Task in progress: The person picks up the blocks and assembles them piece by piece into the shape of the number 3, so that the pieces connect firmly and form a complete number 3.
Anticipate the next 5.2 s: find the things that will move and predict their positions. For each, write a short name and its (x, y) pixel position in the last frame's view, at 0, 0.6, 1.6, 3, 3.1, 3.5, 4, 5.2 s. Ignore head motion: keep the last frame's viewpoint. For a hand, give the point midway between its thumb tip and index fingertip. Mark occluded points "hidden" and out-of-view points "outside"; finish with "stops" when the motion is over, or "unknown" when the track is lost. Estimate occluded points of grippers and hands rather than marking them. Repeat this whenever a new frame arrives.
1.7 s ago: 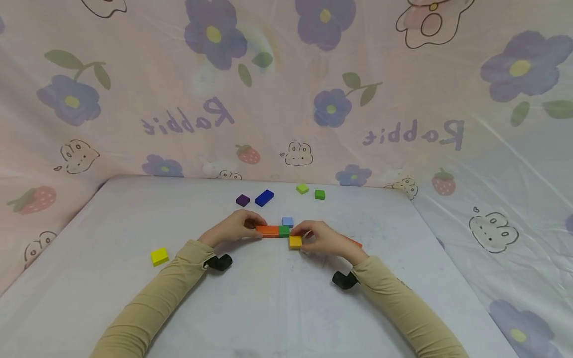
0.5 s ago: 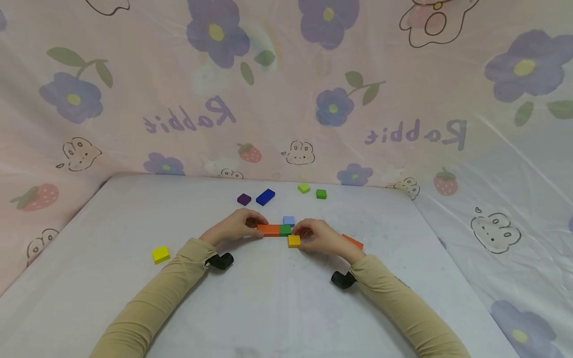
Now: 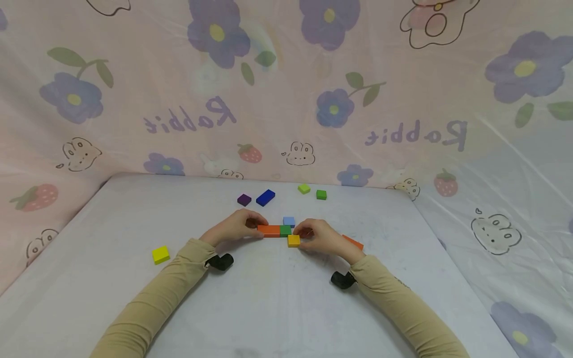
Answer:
right hand: (298, 242) (298, 241) (306, 230) (328, 193) (328, 194) (329, 194) (326, 193) (324, 196)

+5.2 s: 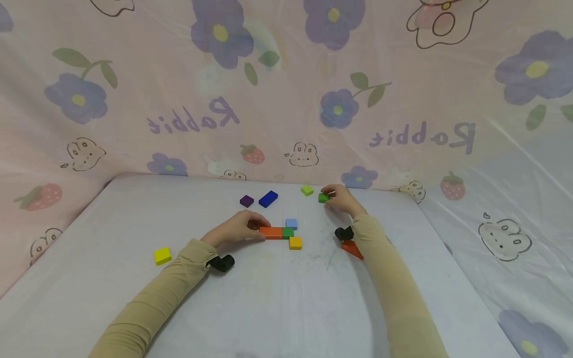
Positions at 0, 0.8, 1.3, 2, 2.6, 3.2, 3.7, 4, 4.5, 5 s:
grass-green square block: (323, 198) (322, 199) (321, 199) (318, 199) (311, 208) (304, 227) (303, 240) (304, 251) (303, 260) (302, 261)
right hand: (328, 198) (326, 199) (325, 199) (320, 198) (312, 209) (306, 226) (306, 240) (305, 252) (305, 262) (304, 264)

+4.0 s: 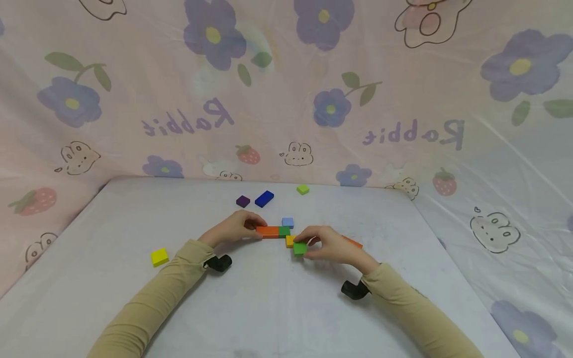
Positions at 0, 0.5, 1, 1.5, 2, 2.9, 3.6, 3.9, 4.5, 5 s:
right hand: (301, 250) (302, 259) (301, 262) (300, 261) (300, 261) (299, 260) (299, 258) (298, 258) (298, 257) (309, 248)

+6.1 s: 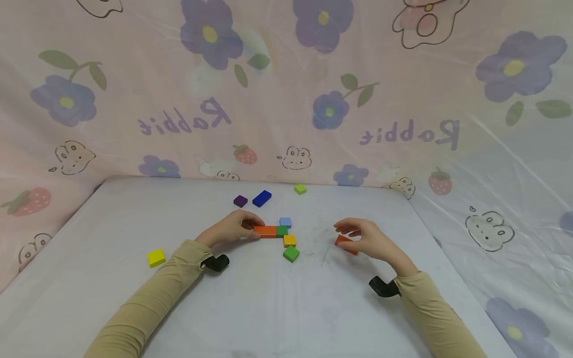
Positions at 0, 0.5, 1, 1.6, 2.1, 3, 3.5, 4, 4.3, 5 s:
long orange block: (346, 245) (346, 245) (346, 242) (346, 243) (346, 242) (331, 240) (310, 239) (290, 249) (284, 253) (270, 261)
right hand: (339, 237) (347, 240) (348, 243) (348, 245) (348, 244) (333, 241) (311, 241) (291, 251) (283, 255) (271, 263)

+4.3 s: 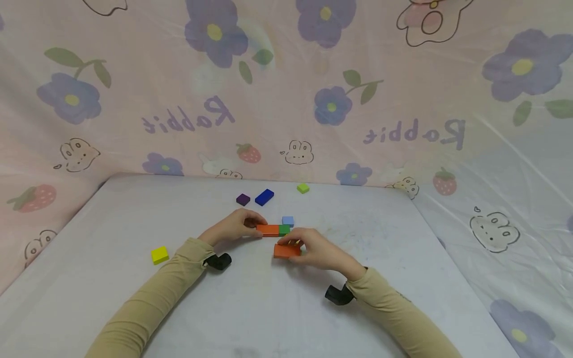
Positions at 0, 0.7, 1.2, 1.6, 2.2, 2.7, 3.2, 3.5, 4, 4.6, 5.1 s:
long orange block: (287, 252) (273, 261) stops
right hand: (286, 253) (273, 262) (274, 262) (278, 258) (282, 260) (285, 260) stops

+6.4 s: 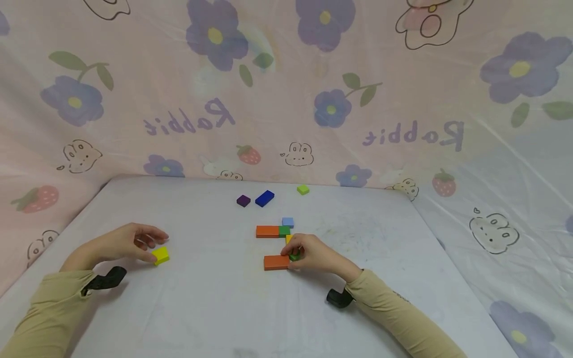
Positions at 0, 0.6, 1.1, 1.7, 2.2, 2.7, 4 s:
yellow square block: (161, 256) (161, 255) (162, 255) (188, 245) (224, 248) (244, 256) (255, 261)
left hand: (161, 251) (162, 257) (164, 259) (192, 248) (229, 252) (250, 259) (259, 264)

